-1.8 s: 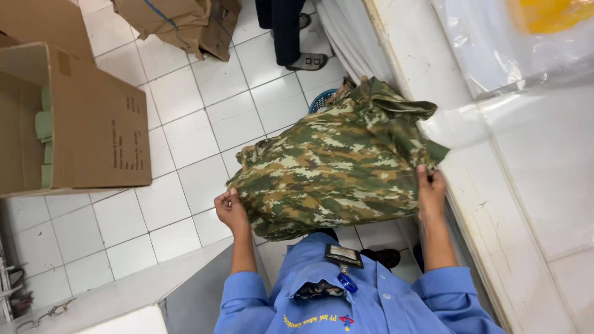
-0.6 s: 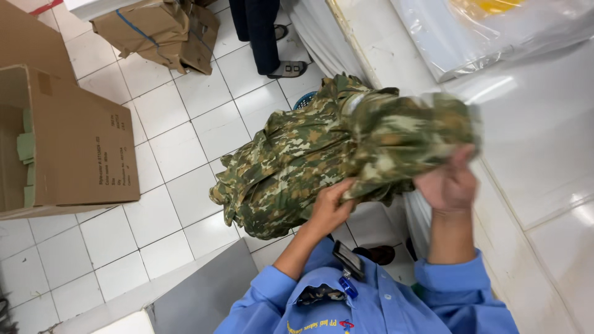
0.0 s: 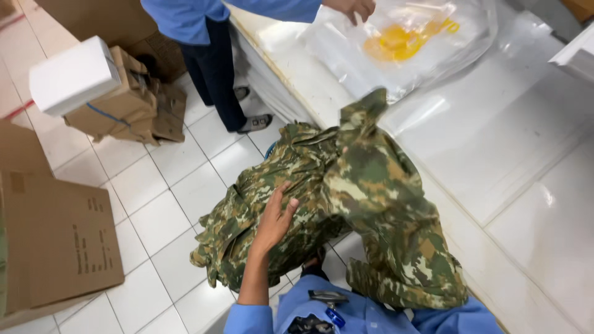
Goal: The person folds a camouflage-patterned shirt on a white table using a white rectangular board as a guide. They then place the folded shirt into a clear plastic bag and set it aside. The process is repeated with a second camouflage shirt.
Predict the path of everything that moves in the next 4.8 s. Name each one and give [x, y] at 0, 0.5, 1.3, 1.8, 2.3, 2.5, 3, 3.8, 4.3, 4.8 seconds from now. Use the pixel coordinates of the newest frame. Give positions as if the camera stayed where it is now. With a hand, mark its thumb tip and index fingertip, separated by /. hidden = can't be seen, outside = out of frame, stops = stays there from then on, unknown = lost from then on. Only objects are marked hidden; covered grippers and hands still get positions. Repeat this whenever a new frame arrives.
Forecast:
camouflage T-shirt: [390, 209] [566, 267] [540, 263] outside outside outside outside outside [556, 244] [547, 256]
left hand: [299, 203]/[293, 190] [547, 128]/[529, 169] [511, 178]/[496, 178] outside outside outside outside [491, 124]/[500, 110] [415, 255]/[418, 261] [526, 172]/[523, 175]
right hand: [527, 205]/[510, 166] [590, 236]/[574, 208] outside outside outside outside outside [444, 218]/[444, 192] outside outside

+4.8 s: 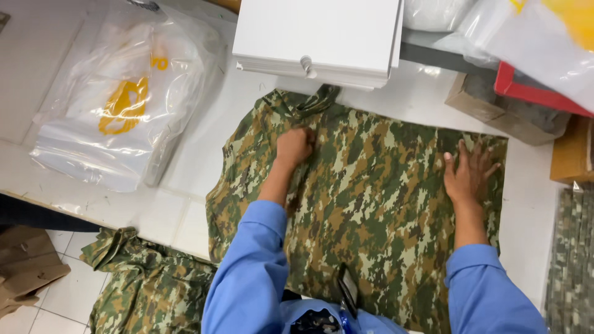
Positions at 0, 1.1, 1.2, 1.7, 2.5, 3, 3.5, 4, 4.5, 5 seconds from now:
camouflage T-shirt: [362, 209] [342, 198] stops
white rectangular board: [317, 26] [317, 26] [317, 26] [317, 26] [317, 26] [317, 26] outside [313, 113] [350, 189] [301, 190]
left hand: [308, 147]/[308, 150] [324, 224]/[310, 191] [322, 225]/[306, 192] [314, 227]/[303, 194] [314, 225]/[302, 193] [315, 224]/[304, 192] [317, 223]/[300, 192] [195, 222]/[244, 194] [274, 206]/[271, 201] [203, 225]/[199, 223]
right hand: [448, 162]/[460, 149] [276, 155]/[267, 142] [276, 141]/[269, 123] [294, 121]/[287, 110] [324, 75]/[316, 68] [322, 75]/[315, 65] [331, 73]/[324, 58] [392, 188]/[374, 184] [420, 222]/[440, 214] [362, 196]/[379, 185]

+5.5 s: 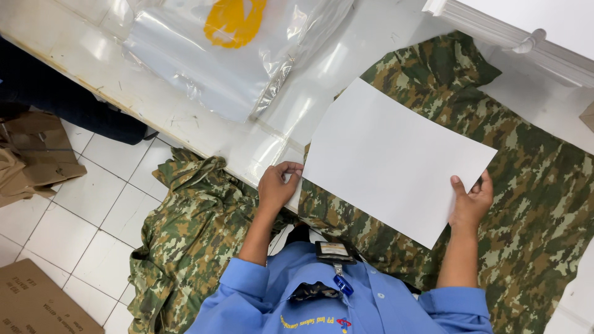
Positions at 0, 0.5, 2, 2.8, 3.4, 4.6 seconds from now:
camouflage T-shirt: [441, 237] [441, 237] [577, 208] [538, 177] [582, 171] [512, 224]
white rectangular board: [394, 160] [388, 161] [391, 135] stops
left hand: [299, 178]/[304, 175] [310, 183]/[301, 178] [368, 152]/[354, 136] [361, 143]/[352, 135] [432, 65]/[411, 68] [331, 188]/[341, 187]
right hand: [455, 183]/[483, 174] [460, 196]/[492, 192] [573, 274]/[589, 279] [510, 177]/[543, 164] outside [504, 180]/[505, 171]

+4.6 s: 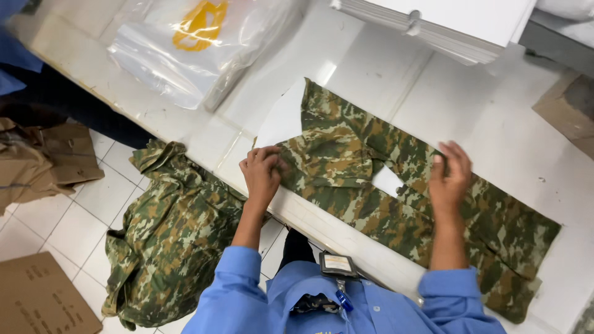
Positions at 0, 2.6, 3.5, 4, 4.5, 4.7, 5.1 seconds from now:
camouflage T-shirt: [408, 190] [402, 165] [344, 152] [338, 153] [347, 150] [352, 156] [353, 157]
small clear plastic clip: hidden hidden [291, 128] [291, 132] [299, 133] stops
left hand: [275, 171]/[283, 170] [302, 137]/[296, 133] [289, 140]/[282, 142] [287, 138]/[279, 143] [289, 113]/[284, 98] [303, 82]/[303, 80] [303, 84]/[304, 79]
right hand: [439, 164]/[440, 155] [567, 135]/[579, 134] [294, 125]/[287, 125] [297, 127]/[289, 132] [320, 86]/[311, 82] [316, 86]/[321, 87] [319, 82]/[318, 79]

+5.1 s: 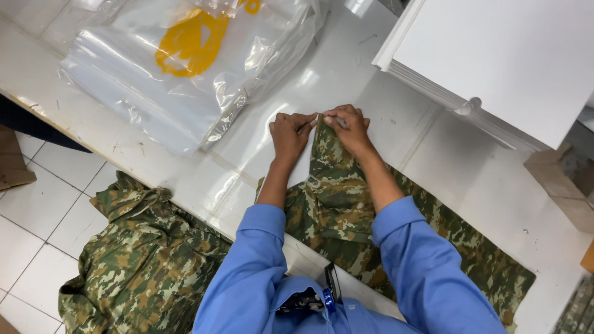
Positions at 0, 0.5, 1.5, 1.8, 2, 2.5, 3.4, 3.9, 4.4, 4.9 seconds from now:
camouflage T-shirt: [369, 213] [399, 237] [348, 197] [347, 192] [372, 198] [419, 197] [420, 212] [426, 222] stops
white rectangular board: [302, 169] [302, 169] [277, 167] [282, 155] [294, 211] [398, 269] [405, 290] [421, 307] stops
clear plastic bag with yellow logo: hidden hidden hidden hidden hidden hidden hidden outside outside [407, 214]
left hand: [315, 126]/[317, 119] [378, 266]/[381, 224] [268, 212]/[269, 203] [274, 167]/[265, 158] [334, 149]/[320, 125] [363, 223]/[353, 226] [352, 243]/[336, 238] [498, 269]/[484, 264] outside [385, 193]/[376, 178]
right hand: [332, 123]/[331, 118] [500, 302]/[524, 321] [313, 179]/[317, 151] [321, 196]/[334, 173] [343, 209]/[342, 185] [460, 272]/[464, 268] [452, 285]/[459, 288] outside outside [490, 245]/[490, 235]

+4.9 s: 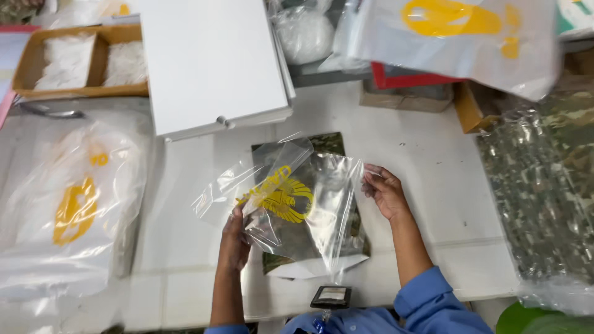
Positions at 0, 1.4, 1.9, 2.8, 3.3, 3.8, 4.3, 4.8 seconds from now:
camouflage T-shirt: [311, 204] [311, 204] [311, 204] [311, 204] [296, 217] [318, 218] [307, 222] [307, 222]
clear plastic bag with yellow logo: [288, 204] [306, 177] [342, 122] [312, 131] [301, 138] [317, 131] [291, 136] [282, 148]
left hand: [239, 206]/[245, 198] [276, 235]/[271, 218] [281, 155]/[280, 137] [259, 162]/[248, 147] [249, 179]/[248, 179] [281, 166]/[277, 166] [252, 187]/[253, 184] [244, 216]/[244, 207]
right hand: [372, 177]/[372, 170] [401, 219]/[394, 214] [402, 148]/[407, 135] [342, 193]/[343, 193] [256, 172]/[253, 168] [274, 156]/[274, 160] [330, 177]/[340, 157] [343, 192]/[345, 190]

